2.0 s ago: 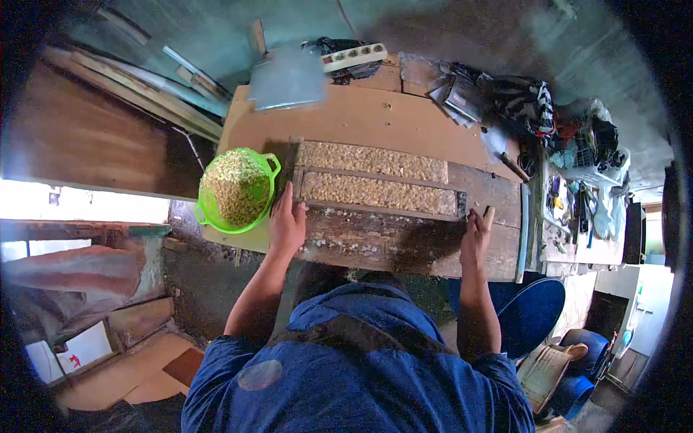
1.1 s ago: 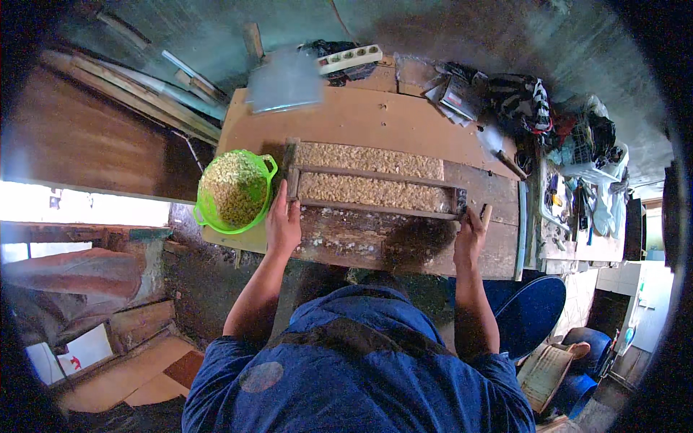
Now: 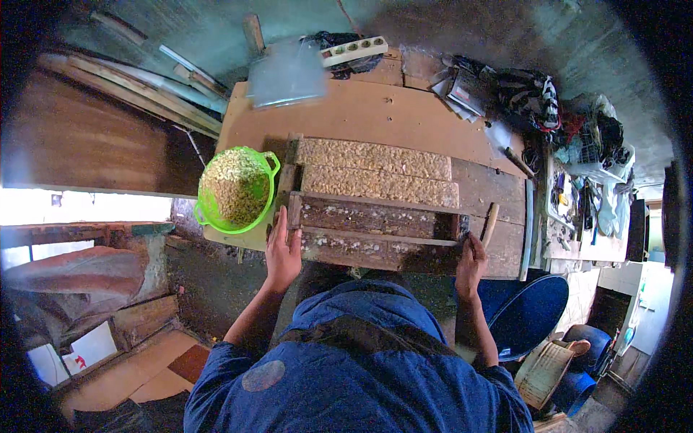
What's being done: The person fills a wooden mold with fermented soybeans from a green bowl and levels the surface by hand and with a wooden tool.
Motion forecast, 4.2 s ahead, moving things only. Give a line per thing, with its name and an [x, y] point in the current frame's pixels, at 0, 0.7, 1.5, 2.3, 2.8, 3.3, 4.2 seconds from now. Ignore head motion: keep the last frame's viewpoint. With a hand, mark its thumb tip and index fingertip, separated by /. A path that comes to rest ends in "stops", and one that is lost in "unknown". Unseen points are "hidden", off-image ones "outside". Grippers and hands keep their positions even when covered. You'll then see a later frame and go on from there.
left hand: [298, 232]/[281, 207] [309, 190]/[296, 179] [303, 182]/[297, 180] [295, 183]/[288, 177] [304, 226]/[287, 206] [314, 240]/[291, 214] [306, 234]/[286, 210]

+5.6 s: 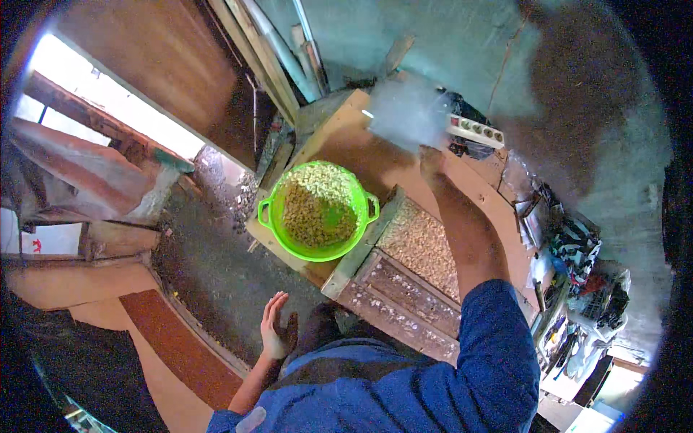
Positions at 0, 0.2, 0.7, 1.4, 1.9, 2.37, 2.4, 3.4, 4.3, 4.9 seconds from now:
clear plastic sheet: [408, 113] [399, 117] [403, 113] [383, 276] [381, 336] [407, 371] [410, 372] [438, 343] [418, 299] [401, 284]
left hand: [292, 315]/[285, 296] [291, 314]/[287, 296] [303, 295]/[300, 276] [366, 330]/[369, 305] [368, 348]/[364, 345] [386, 371]/[377, 358] [387, 374]/[382, 360] [373, 332]/[375, 336] [359, 315]/[373, 286] unknown
right hand: [417, 149]/[420, 142] [414, 153]/[418, 152] [442, 119]/[442, 119] [391, 322]/[391, 313] [391, 372]/[394, 360] [434, 377]/[438, 373] [439, 378]/[443, 374] [496, 370]/[500, 371] [448, 347]/[464, 336] [498, 307]/[498, 307]

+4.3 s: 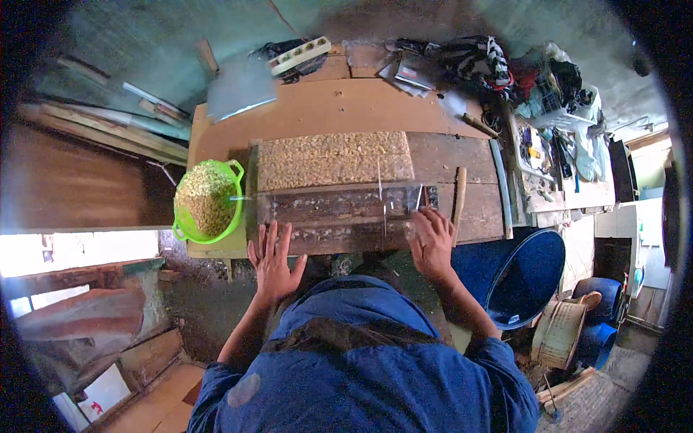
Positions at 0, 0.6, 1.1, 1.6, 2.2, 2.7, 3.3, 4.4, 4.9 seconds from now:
right hand: [414, 232]/[418, 210] [448, 164]/[449, 165] [444, 178]/[445, 178] [407, 228]/[418, 202] [415, 229]/[435, 202] [415, 228]/[435, 203] [399, 241]/[415, 211] [392, 216]/[407, 200] [344, 228]/[348, 205]

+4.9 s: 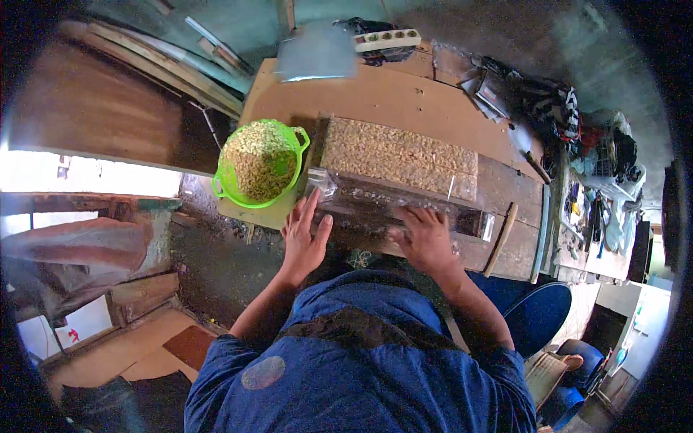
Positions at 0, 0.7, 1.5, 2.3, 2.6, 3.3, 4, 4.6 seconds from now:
left hand: [330, 221]/[314, 192] [372, 247]/[364, 208] [329, 212]/[313, 183] [327, 212]/[316, 187] [327, 208]/[316, 184] [331, 208]/[324, 181] [334, 209]/[324, 181] [339, 222]/[333, 195]
right hand: [398, 230]/[406, 208] [370, 229]/[377, 213] [342, 220]/[349, 195] [334, 217]/[341, 193] [335, 215]/[340, 194] [343, 215]/[347, 196] [352, 215]/[351, 200] [395, 221]/[399, 217]

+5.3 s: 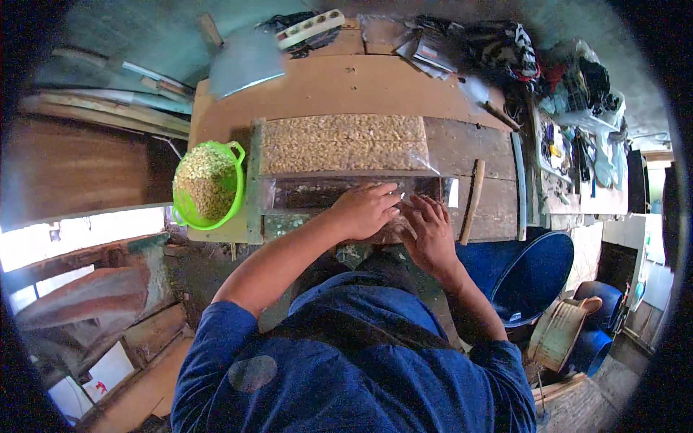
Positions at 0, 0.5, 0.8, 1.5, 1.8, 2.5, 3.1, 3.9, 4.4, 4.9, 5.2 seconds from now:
flat wooden stick: [473, 201] [473, 201] [473, 201] [473, 201] [473, 201] [473, 201] [476, 197] [449, 190] [444, 196] stops
left hand: [394, 210]/[396, 196] [408, 213]/[411, 196] [415, 213]/[417, 197] [413, 214]/[417, 197] [376, 208]/[385, 189] [308, 207]/[284, 170] [310, 216]/[279, 169] unknown
right hand: [400, 229]/[404, 206] [438, 239]/[446, 218] [447, 238]/[453, 219] [445, 234]/[450, 217] [425, 211]/[426, 194] unknown

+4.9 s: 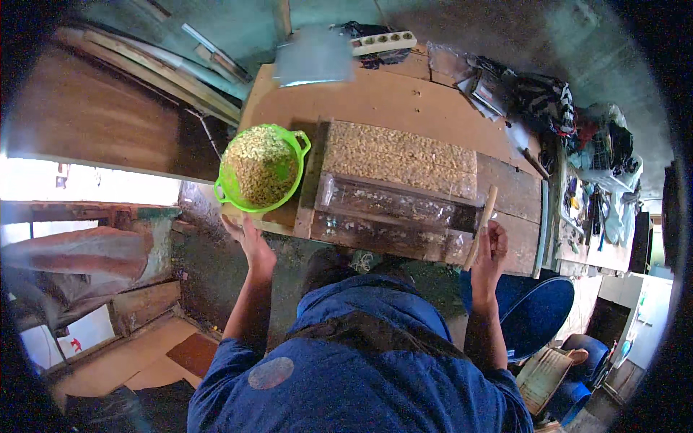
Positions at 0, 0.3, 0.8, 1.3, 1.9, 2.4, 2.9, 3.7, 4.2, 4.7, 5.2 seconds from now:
green bowl of soybeans: [261, 168] [263, 167] [258, 208] [372, 256] [368, 260] [363, 260] [378, 254] [449, 266] [459, 264] [393, 251] [395, 252]
left hand: [246, 213]/[226, 214] [259, 194]/[244, 194] [227, 251]/[229, 233] [300, 260]/[305, 232] [316, 266]/[298, 228] [299, 245]/[309, 227] [310, 232]/[328, 223] [384, 233]/[392, 230] [394, 230]/[403, 227] [323, 226]/[343, 222] [342, 255]/[344, 218]
right hand: [485, 231]/[487, 224] [470, 230]/[475, 221] [391, 275]/[418, 224] [413, 306]/[460, 224] [424, 270]/[446, 223] [416, 267]/[444, 224] [427, 262]/[454, 226] [484, 275]/[503, 251] [490, 271]/[510, 249] [439, 255]/[460, 224] [470, 286]/[477, 246]

